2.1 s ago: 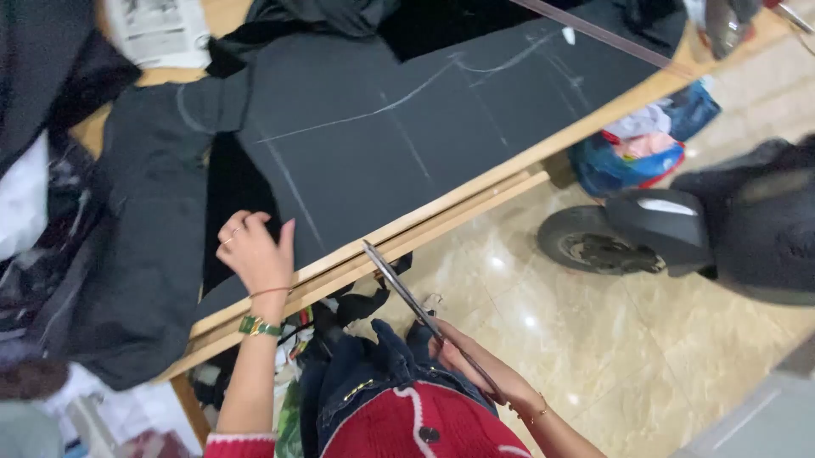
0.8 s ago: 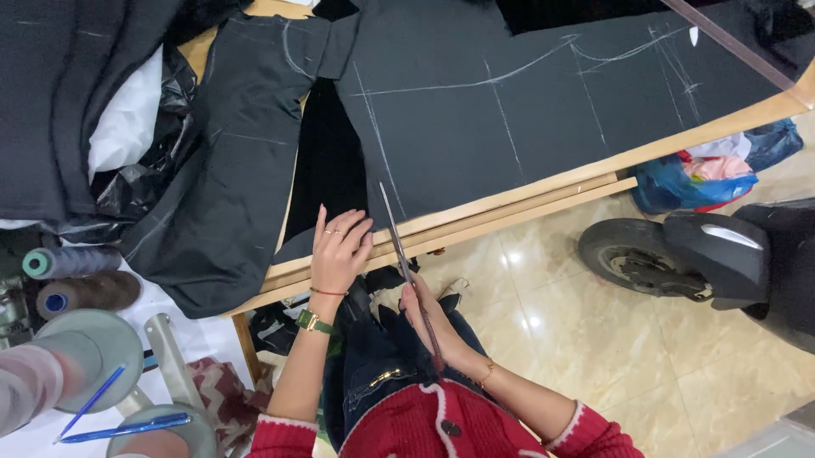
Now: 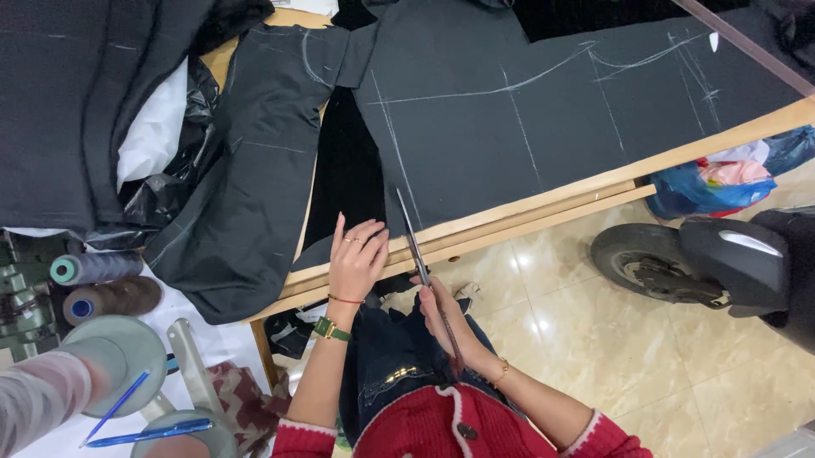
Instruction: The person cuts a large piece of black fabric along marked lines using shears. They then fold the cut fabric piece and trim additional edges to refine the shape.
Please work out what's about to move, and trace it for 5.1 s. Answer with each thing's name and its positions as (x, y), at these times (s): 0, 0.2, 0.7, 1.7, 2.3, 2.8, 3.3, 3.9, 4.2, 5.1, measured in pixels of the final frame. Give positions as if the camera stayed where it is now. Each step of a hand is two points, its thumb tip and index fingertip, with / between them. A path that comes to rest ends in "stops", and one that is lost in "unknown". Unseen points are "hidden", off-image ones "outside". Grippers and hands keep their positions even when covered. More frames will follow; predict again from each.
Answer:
large tailor's shears: (425, 280) (425, 278) (414, 259) (403, 211) (397, 183) (399, 178) (526, 277) (799, 236) outside outside
left hand: (385, 241)/(390, 232) (385, 240)/(390, 231) (383, 243)/(386, 234) (383, 242)/(386, 236) (382, 242)/(386, 237) (384, 242)/(387, 236) (359, 229)/(356, 221) (670, 205)/(672, 170) (704, 195)/(715, 156) (719, 158)/(747, 124)
right hand: (425, 281)/(406, 287) (428, 280)/(407, 290) (419, 257)/(400, 275) (402, 187)/(388, 216) (393, 165)/(384, 196) (394, 165)/(387, 196) (541, 276)/(511, 296) outside/(755, 237) outside/(780, 219) outside/(806, 171)

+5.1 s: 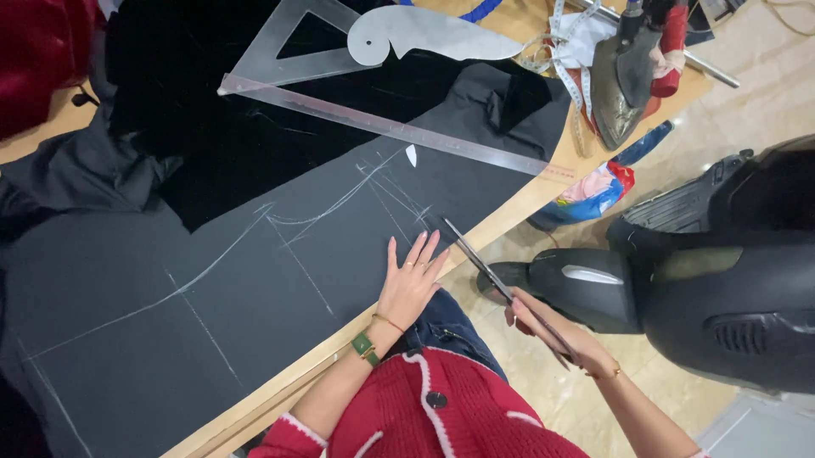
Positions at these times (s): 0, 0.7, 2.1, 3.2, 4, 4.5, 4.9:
large tailor's shears: (509, 295) (493, 302) (487, 254) (464, 218) (440, 211) (463, 130) (444, 92)
left hand: (440, 283)/(448, 248) (439, 281)/(444, 249) (443, 286)/(442, 249) (445, 285)/(440, 250) (450, 282)/(443, 249) (445, 197)/(405, 174) (448, 195)/(409, 170)
right hand: (512, 307)/(497, 306) (494, 309)/(478, 310) (480, 247)/(481, 274) (458, 215)/(468, 243) (433, 210)/(452, 242) (457, 131)/(488, 146) (442, 87)/(467, 98)

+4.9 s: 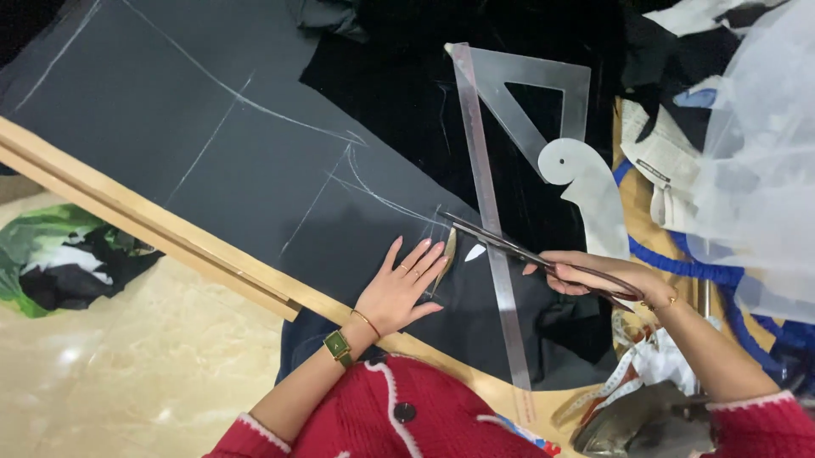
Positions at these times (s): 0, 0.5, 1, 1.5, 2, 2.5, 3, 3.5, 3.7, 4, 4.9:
large tailor's shears: (541, 262) (545, 255) (529, 244) (521, 242) (497, 233) (479, 236) (462, 243) (447, 246) (443, 248) (423, 247) (378, 253)
left hand: (443, 307)/(450, 258) (446, 308)/(451, 256) (446, 310)/(452, 256) (448, 310)/(453, 256) (448, 310)/(451, 257) (447, 312)/(450, 257) (442, 313)/(448, 258) (434, 320)/(445, 264) (418, 324)/(440, 269) (403, 330)/(435, 276) (379, 335)/(418, 299)
right hand: (546, 260)/(547, 286) (560, 262)/(535, 274) (528, 254)/(517, 257) (516, 248)/(508, 248) (495, 240)/(487, 236) (477, 242)/(473, 241) (459, 246)/(454, 245) (442, 247)/(446, 268) (438, 247)/(438, 265) (415, 245)/(427, 274) (369, 255)/(374, 283)

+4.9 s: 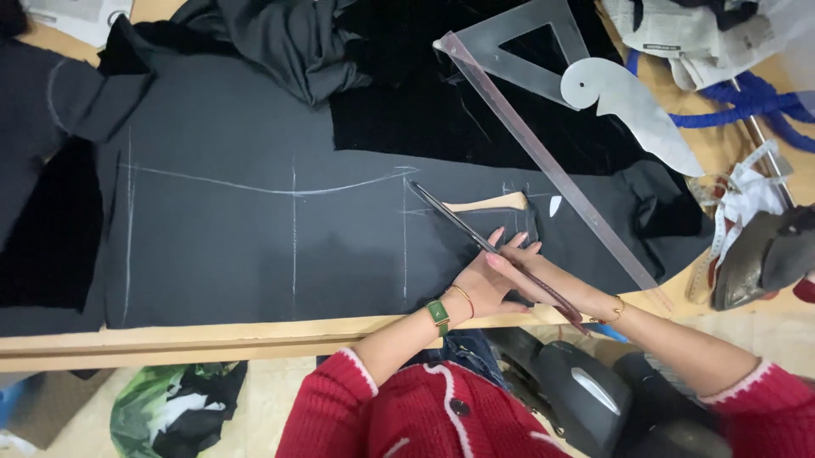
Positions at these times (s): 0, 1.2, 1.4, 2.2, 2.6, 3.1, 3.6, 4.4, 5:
large tailor's shears: (492, 251) (452, 257) (461, 258) (584, 209) (592, 170) (596, 187) (614, 202) (554, 211) (581, 211)
black fabric remnant: (624, 229) (624, 229) (624, 229) (627, 235) (640, 199) (641, 208) (633, 204) stops
long clear pink ruler: (556, 173) (556, 173) (556, 173) (561, 177) (570, 140) (570, 148) stops
left hand: (533, 314)/(540, 267) (461, 249)/(507, 229) (522, 306)/(541, 251) (465, 236)/(442, 191) (466, 236)/(444, 192) (450, 236)/(420, 200) (525, 267)/(517, 221) (440, 241)/(417, 226) (516, 233)/(489, 225)
right hand: (489, 257)/(500, 276) (450, 272)/(454, 245) (462, 267)/(469, 247) (563, 225)/(590, 219) (570, 181)/(612, 154) (579, 201)/(599, 193) (596, 219)/(616, 213) (560, 218)/(551, 231) (591, 214)/(580, 238)

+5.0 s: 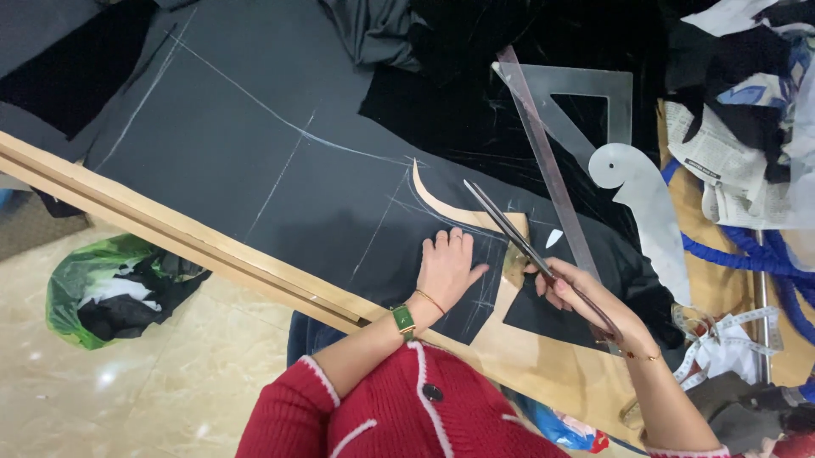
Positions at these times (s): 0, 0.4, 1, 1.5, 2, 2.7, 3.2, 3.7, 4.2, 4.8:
large tailor's shears: (541, 265) (537, 275) (514, 274) (511, 277) (506, 279) (500, 282) (494, 223) (497, 172) (486, 161) (450, 150)
left hand: (484, 269)/(463, 249) (456, 262)/(453, 256) (451, 267)/(449, 259) (451, 267)/(449, 259) (452, 267)/(449, 259) (451, 268)/(448, 261) (451, 268)/(446, 261) (451, 263)/(447, 264) stops
right hand: (547, 269)/(530, 291) (544, 275)/(526, 300) (515, 279)/(497, 285) (507, 282)/(497, 285) (507, 279)/(499, 298) (505, 279)/(497, 306) (496, 204)/(488, 251) (500, 179)/(483, 192) (489, 171)/(478, 180) (450, 159)/(445, 171)

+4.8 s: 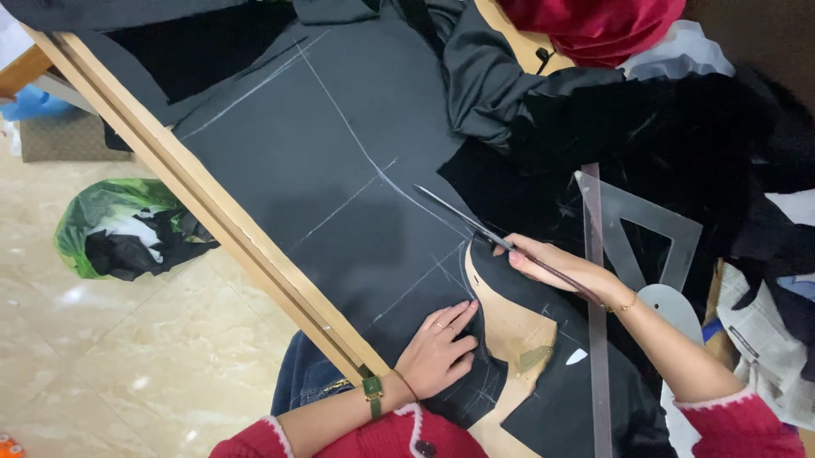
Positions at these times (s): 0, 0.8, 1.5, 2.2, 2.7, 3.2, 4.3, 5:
large tailor's shears: (509, 247) (470, 224) (427, 203) (403, 192) (375, 161) (350, 138) (314, 90) (534, 298)
left hand: (471, 351)/(468, 351) (471, 350)/(471, 348) (465, 360)/(466, 353) (462, 372)/(464, 367) (453, 366)/(458, 364) (447, 363)/(451, 365) (447, 364)/(453, 368) (421, 351)/(443, 311)
right hand: (508, 257)/(496, 262) (464, 231)/(481, 247) (420, 207)/(442, 229) (397, 193)/(417, 214) (368, 161)/(388, 176) (344, 137)/(362, 164) (301, 84)/(333, 113) (507, 301)/(523, 299)

